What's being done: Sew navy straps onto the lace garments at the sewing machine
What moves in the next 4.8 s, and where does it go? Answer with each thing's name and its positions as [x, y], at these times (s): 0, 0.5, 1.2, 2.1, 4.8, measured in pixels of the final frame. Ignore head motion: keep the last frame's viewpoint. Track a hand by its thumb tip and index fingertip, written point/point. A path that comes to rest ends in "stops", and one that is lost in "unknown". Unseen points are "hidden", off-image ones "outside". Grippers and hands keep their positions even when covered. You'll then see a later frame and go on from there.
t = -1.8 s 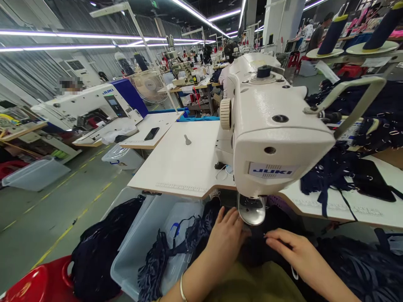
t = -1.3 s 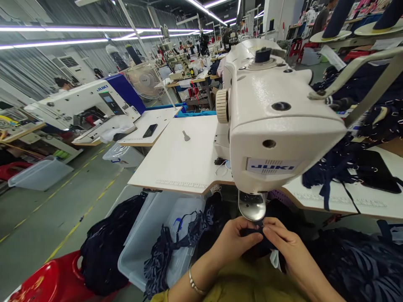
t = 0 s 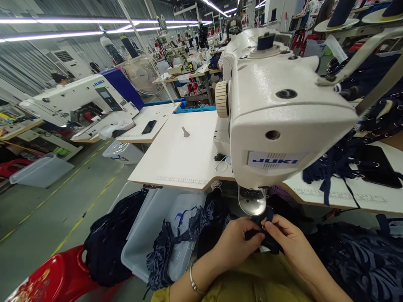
navy lace garment: [259, 232] [267, 229] [267, 227] [256, 211] hidden
left hand: [262, 236]/[264, 238] [266, 237]/[265, 236] [270, 241]/[263, 239] [255, 222]/[262, 212] unknown
right hand: [264, 222]/[262, 229] [271, 237]/[273, 242] [271, 237]/[272, 240] [261, 187]/[258, 183] unknown

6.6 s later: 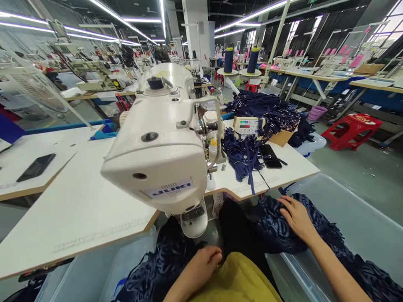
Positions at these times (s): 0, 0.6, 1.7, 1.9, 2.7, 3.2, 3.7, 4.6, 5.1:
navy lace garment: [280, 225] [276, 236] [201, 275] [208, 268] [205, 252] [208, 248] [210, 245] stops
left hand: [220, 253]/[225, 257] [233, 250]/[253, 261] [191, 269]/[199, 251] [203, 264]/[209, 246] [192, 246]/[194, 228] [195, 240]/[197, 223] [197, 238]/[198, 220] stops
right hand: [279, 209]/[276, 203] [299, 232]/[291, 230] [207, 270]/[200, 267] [215, 247]/[206, 236] [206, 220]/[208, 220] [203, 210]/[202, 211] [203, 209]/[204, 215] [204, 208]/[203, 211] [205, 209]/[208, 215]

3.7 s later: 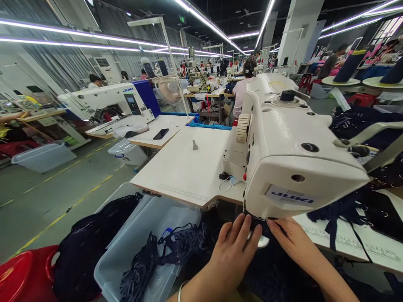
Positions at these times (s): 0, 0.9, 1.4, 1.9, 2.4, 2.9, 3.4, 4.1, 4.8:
left hand: [253, 244]/[260, 228] [254, 244]/[261, 228] [254, 245]/[260, 229] [254, 244]/[261, 229] [255, 244]/[257, 227] [255, 243]/[258, 229] [252, 241]/[251, 237] [258, 255]/[268, 239] [248, 243]/[258, 229]
right hand: [268, 221]/[264, 227] [268, 221]/[262, 222] [268, 222]/[267, 230] [269, 222]/[264, 227] [269, 223]/[264, 228] [273, 220]/[269, 218] [289, 246]/[284, 248] [268, 223]/[266, 219] [268, 217]/[268, 219]

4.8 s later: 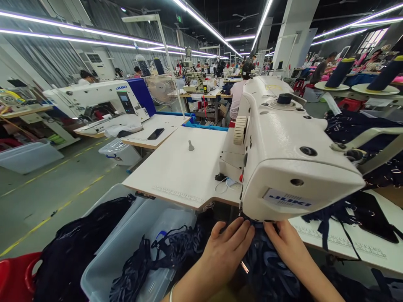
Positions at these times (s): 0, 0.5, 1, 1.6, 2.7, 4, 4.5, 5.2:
navy lace garment: [263, 262] [264, 254] [268, 255] [263, 261] [271, 267] [274, 260] [276, 256] [277, 257]
navy strap: [325, 231] [325, 231] [331, 223] [295, 241] [264, 227] hidden hidden hidden
left hand: [244, 246]/[254, 231] [241, 241]/[253, 226] [240, 240]/[258, 229] [250, 262]/[249, 251] [253, 256]/[265, 245] [265, 252]/[265, 233] [267, 248]/[264, 229] [269, 245]/[264, 229]
right hand: [264, 219]/[263, 221] [282, 216]/[278, 220] [328, 227]/[337, 236] [297, 221]/[282, 227] [264, 222]/[263, 223] [263, 213]/[257, 208] [259, 207]/[252, 202] [258, 208]/[256, 208]

